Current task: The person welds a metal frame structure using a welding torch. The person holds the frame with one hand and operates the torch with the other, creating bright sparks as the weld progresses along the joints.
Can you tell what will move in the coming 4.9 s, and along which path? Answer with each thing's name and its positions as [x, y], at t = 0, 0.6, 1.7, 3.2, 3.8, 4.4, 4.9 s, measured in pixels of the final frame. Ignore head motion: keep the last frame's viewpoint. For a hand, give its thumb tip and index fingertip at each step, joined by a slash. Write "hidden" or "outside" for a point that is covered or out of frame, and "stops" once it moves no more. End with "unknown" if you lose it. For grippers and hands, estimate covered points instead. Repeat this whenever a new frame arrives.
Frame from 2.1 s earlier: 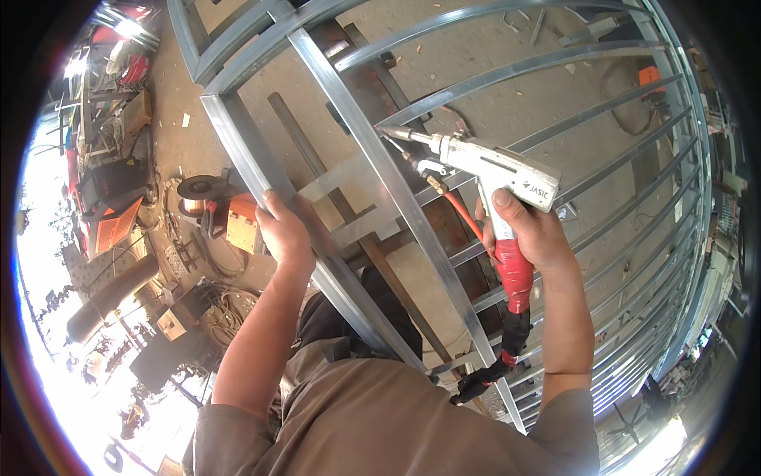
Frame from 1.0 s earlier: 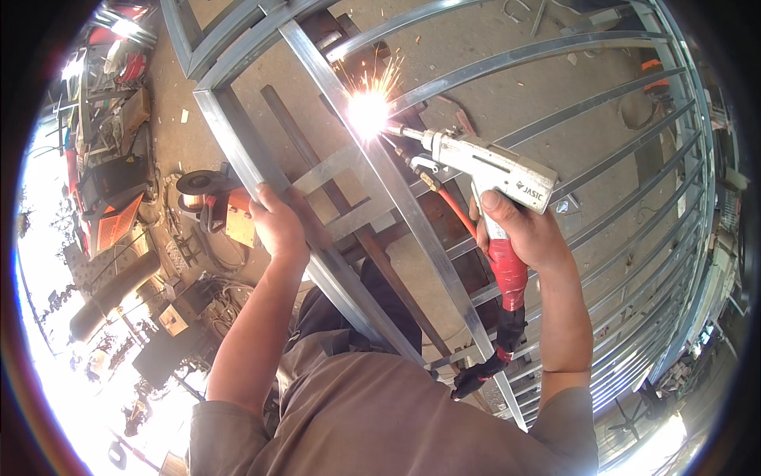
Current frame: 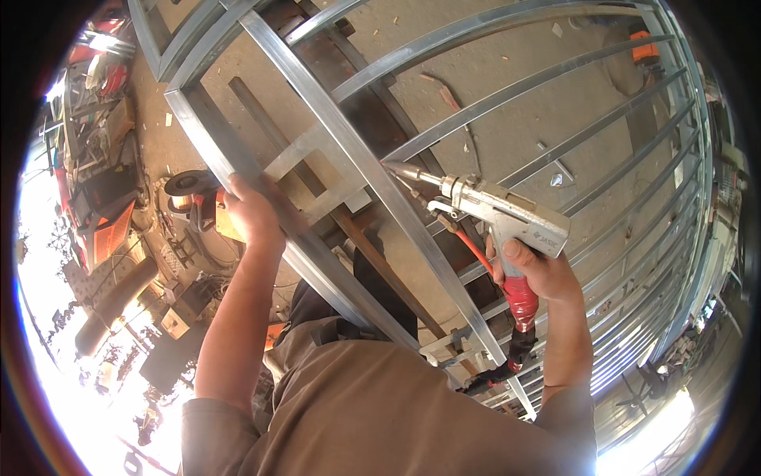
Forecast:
white JASIC welding torch with red handle: [499, 214] [497, 216] [502, 230] [449, 140] [521, 242] [521, 280] [519, 281]
left hand: [231, 175]/[245, 180] [230, 175]/[244, 176] [230, 174]/[240, 180] [236, 182]/[248, 182] [231, 174]/[237, 184] [225, 169]/[238, 177] [224, 167]/[230, 177]
right hand: [507, 245]/[491, 225] [501, 244]/[486, 222] [506, 262]/[492, 241] [447, 168]/[438, 151] [531, 275]/[513, 251] [521, 310]/[509, 281] [516, 312]/[507, 281]

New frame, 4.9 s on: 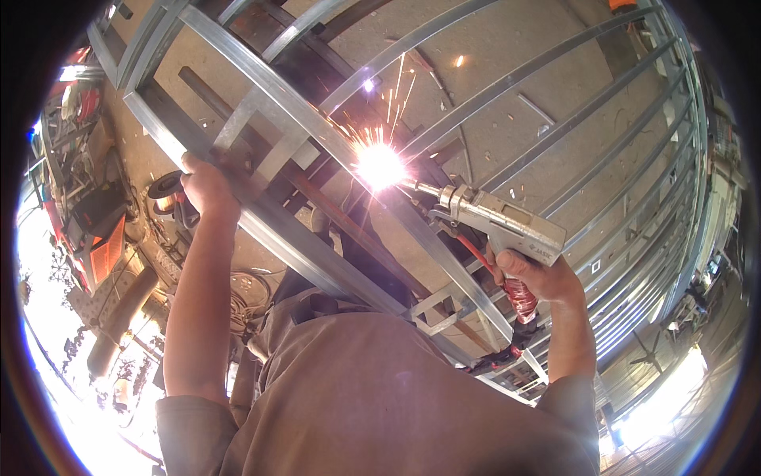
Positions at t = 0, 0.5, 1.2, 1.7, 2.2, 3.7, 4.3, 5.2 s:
white JASIC welding torch with red handle: [499, 223] [501, 228] [526, 267] [518, 265] [519, 266] [418, 270] [264, 182] [272, 188]
left hand: [187, 155]/[197, 164] [184, 153]/[201, 165] [181, 148]/[200, 160] [179, 149]/[196, 161] [179, 147]/[200, 160] [208, 146]/[221, 151] [227, 145]/[218, 150] [230, 144]/[223, 149]
right hand: [499, 258]/[487, 226] [499, 264]/[487, 230] [528, 297]/[516, 274] [519, 300]/[507, 269] [519, 299]/[507, 270] [395, 310]/[408, 259] [269, 213]/[270, 145] [269, 211]/[283, 150]

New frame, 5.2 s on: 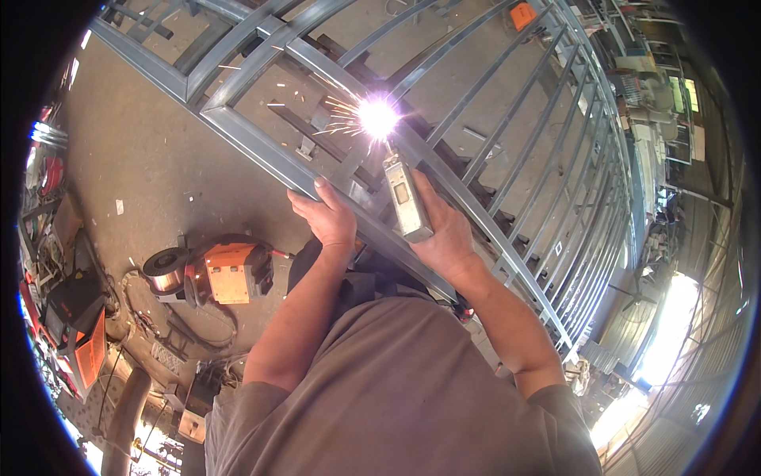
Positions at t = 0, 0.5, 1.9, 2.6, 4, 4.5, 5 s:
white JASIC welding torch with red handle: [404, 199] [426, 224] [437, 233] [433, 201] [414, 198] [450, 219] [447, 225]
left hand: [320, 178]/[287, 192] [321, 176]/[287, 188] [317, 175]/[284, 187] [303, 184]/[276, 191] stops
right hand: [399, 219]/[417, 168] [424, 251]/[439, 197] [432, 254]/[451, 207] [442, 231]/[422, 206] [423, 227]/[403, 213] [460, 247]/[443, 233] [456, 254]/[438, 239]

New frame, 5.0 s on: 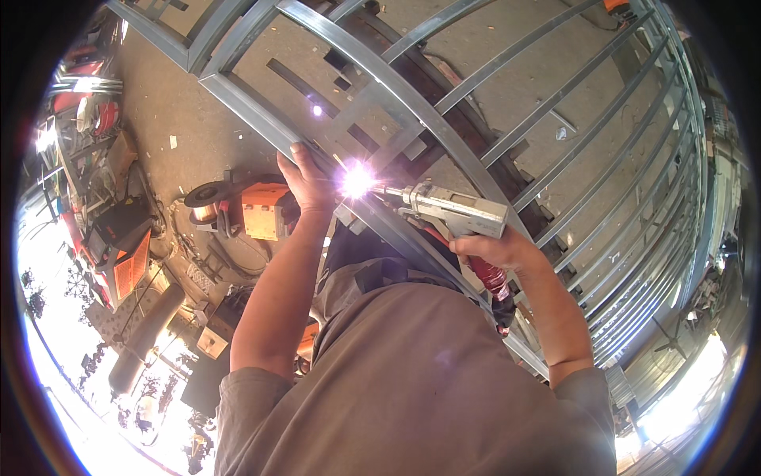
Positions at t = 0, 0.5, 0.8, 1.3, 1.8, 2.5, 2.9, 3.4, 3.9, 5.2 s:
white JASIC welding torch with red handle: [454, 209] [454, 211] [455, 213] [534, 261] [614, 414] [610, 283] [589, 256] [587, 258] [585, 258] [596, 273]
left hand: [294, 143]/[286, 141] [292, 143]/[282, 142] [293, 142]/[290, 139] [286, 136]/[284, 135] [279, 139]/[281, 137] [378, 228]/[378, 219] [377, 234]/[380, 228] [382, 236]/[388, 230] [382, 236]/[389, 227] [388, 237]/[384, 230]
right hand: [453, 246]/[442, 223] [453, 249]/[440, 222] [454, 249]/[441, 221] [518, 289]/[520, 252] [595, 427]/[596, 407] [606, 302]/[601, 286] [583, 276]/[577, 265] [580, 279]/[573, 264] [579, 281]/[570, 261] [592, 294]/[586, 283]

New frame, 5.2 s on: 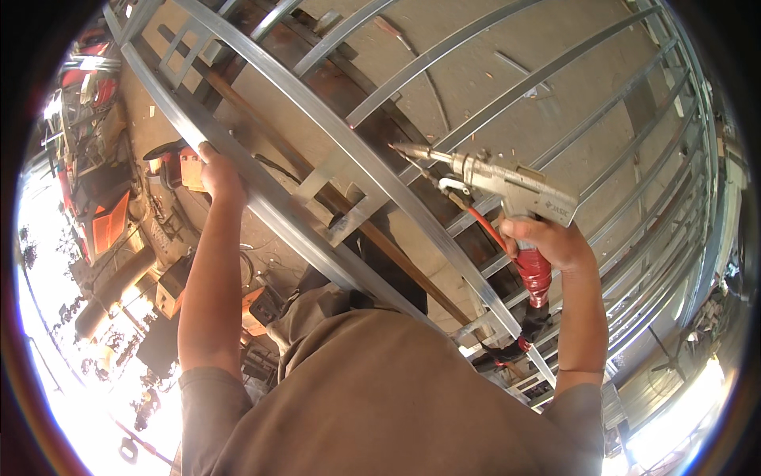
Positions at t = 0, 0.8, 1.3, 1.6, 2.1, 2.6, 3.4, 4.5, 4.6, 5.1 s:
white JASIC welding torch with red handle: [511, 190] [508, 219] [510, 223] [511, 225] [526, 241] [378, 249] [350, 238] [390, 285] stops
left hand: [201, 139]/[225, 146] [202, 144]/[228, 137] [203, 142]/[227, 137] [203, 142]/[228, 138] [202, 139]/[225, 148] [212, 133]/[234, 135] [222, 129]/[237, 139] stops
right hand: [504, 228]/[498, 213] [499, 253]/[494, 231] [501, 257]/[494, 228] [502, 259]/[496, 231] [514, 272]/[509, 252] [374, 284]/[388, 221] [351, 264]/[362, 215] [389, 302]/[400, 265] stops

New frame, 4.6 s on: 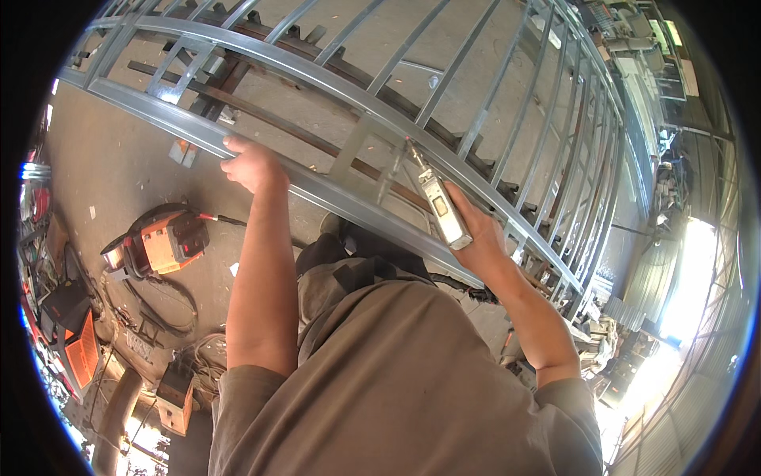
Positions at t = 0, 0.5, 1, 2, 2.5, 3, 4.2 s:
white JASIC welding torch with red handle: [441, 208] [441, 209] [445, 210] [417, 168] [416, 171] [419, 175] [456, 202]
left hand: [226, 139]/[235, 160] [225, 139]/[234, 160] [224, 140]/[233, 161] [215, 149]/[223, 168] [213, 151]/[221, 171] [212, 151]/[216, 172] [211, 146]/[222, 167]
right hand: [445, 229]/[448, 181] [444, 230]/[449, 180] [446, 229]/[453, 181] [429, 194]/[403, 175] [427, 199]/[401, 184] [426, 200]/[406, 191] [472, 225]/[455, 215]

